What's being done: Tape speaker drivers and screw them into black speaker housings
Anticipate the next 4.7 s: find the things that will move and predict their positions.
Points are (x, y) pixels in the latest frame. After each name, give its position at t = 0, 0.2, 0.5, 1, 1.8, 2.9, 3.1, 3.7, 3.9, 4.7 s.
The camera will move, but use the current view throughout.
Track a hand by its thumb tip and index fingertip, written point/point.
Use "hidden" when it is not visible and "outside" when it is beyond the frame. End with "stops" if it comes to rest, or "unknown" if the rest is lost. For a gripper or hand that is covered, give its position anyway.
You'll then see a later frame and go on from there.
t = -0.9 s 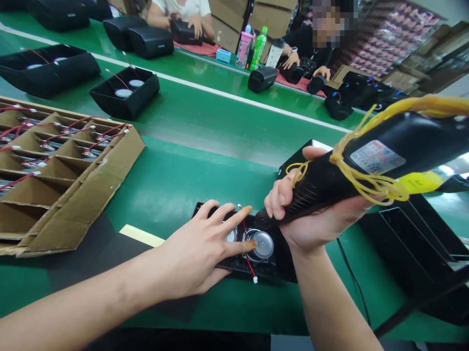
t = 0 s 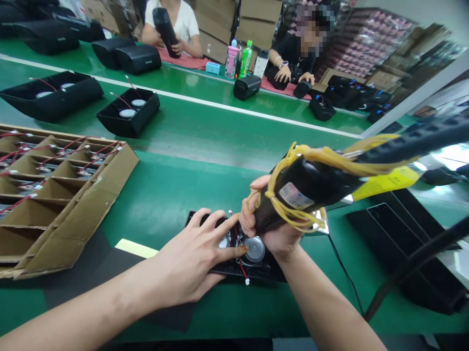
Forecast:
black electric screwdriver with yellow cord: (300, 190) (338, 186) outside outside (450, 220) (301, 181) (300, 182) (289, 173) (286, 180) outside
left hand: (227, 273)/(252, 249) (223, 271)/(249, 254) (222, 262)/(252, 256) (226, 267)/(253, 244) (220, 255)/(232, 220) (225, 255)/(228, 234) (226, 255)/(229, 234) (227, 253)/(229, 236) (225, 250)/(229, 233) (223, 242)/(226, 227)
right hand: (304, 206)/(252, 189) (392, 205)/(312, 161) unknown

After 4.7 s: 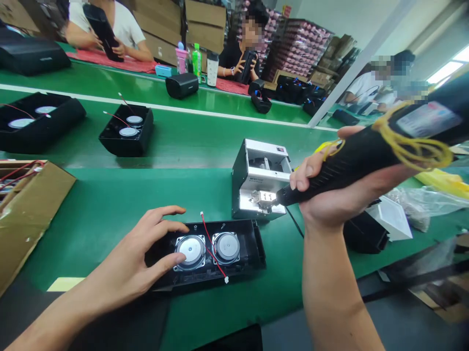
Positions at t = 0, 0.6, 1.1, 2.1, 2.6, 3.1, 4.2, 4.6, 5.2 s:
black electric screwdriver with yellow cord: (374, 151) (353, 167) (190, 167) (148, 164) (135, 180) (137, 190) (361, 151) (427, 188) (320, 234)
black speaker housing with two drivers: (207, 253) (203, 255) (201, 257) (195, 256) (196, 263) (191, 254) (206, 246) stops
left hand: (183, 247)/(186, 231) (166, 289)/(183, 250) (168, 284)/(187, 254) (171, 287)/(186, 253) (173, 296)/(186, 255) (181, 289)/(190, 251) (213, 240)/(225, 233) (213, 245)/(229, 235) (219, 248)/(229, 236)
right hand: (421, 146)/(339, 131) (447, 173)/(330, 136) unknown

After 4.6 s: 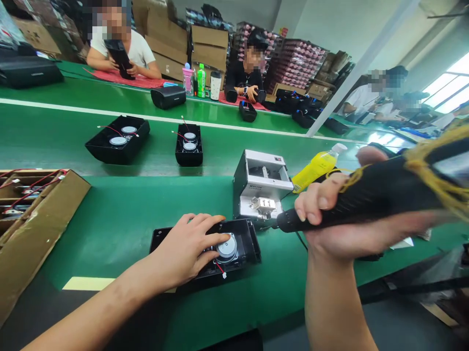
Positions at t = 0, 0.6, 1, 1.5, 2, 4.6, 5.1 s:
black electric screwdriver with yellow cord: (381, 193) (306, 233) (290, 231) (283, 238) (279, 250) hidden hidden
left hand: (215, 248)/(230, 240) (221, 251)/(230, 240) (221, 250)/(230, 239) (221, 250)/(230, 240) (221, 252)/(230, 240) (247, 264)/(234, 265) (248, 264)/(237, 265)
right hand: outside/(362, 151) (377, 248)/(303, 205) (319, 239)/(293, 204) (320, 251)/(288, 211) (303, 259)/(281, 226) unknown

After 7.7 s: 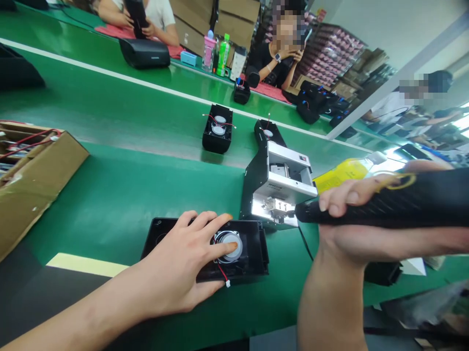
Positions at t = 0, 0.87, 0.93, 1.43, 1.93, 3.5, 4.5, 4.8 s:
black electric screwdriver with yellow cord: (392, 202) (329, 245) (323, 249) (273, 284) (256, 266) (422, 210) (359, 266) (329, 292)
left hand: (224, 277)/(237, 252) (203, 284)/(225, 246) (204, 282)/(224, 245) (206, 282)/(222, 246) (205, 282)/(221, 246) (206, 276)/(226, 247) (181, 282)/(205, 247) (183, 275)/(202, 249)

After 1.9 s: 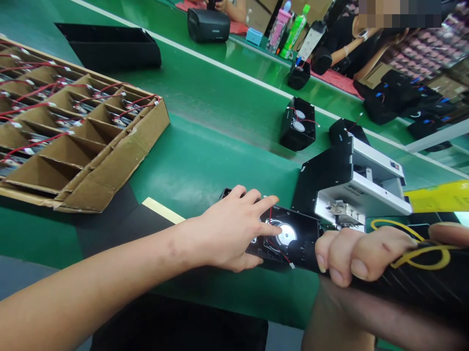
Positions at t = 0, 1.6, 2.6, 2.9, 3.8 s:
black electric screwdriver with yellow cord: (399, 265) outside hidden hidden (419, 254)
black speaker housing with two drivers: (269, 232) (248, 232) (243, 231) (252, 231) (259, 230)
left hand: (262, 259)/(279, 233) (261, 255)/(284, 235) (239, 252)/(269, 229) (242, 246)/(263, 229) (248, 250)/(262, 229)

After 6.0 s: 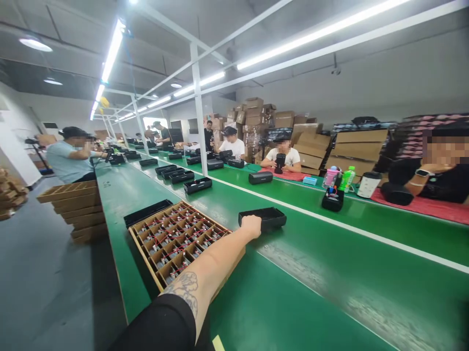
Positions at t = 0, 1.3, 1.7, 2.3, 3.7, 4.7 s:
empty black speaker housing: (262, 219) (139, 204) hidden hidden hidden hidden
left hand: (263, 228)/(260, 222) (140, 190)/(136, 189) unknown

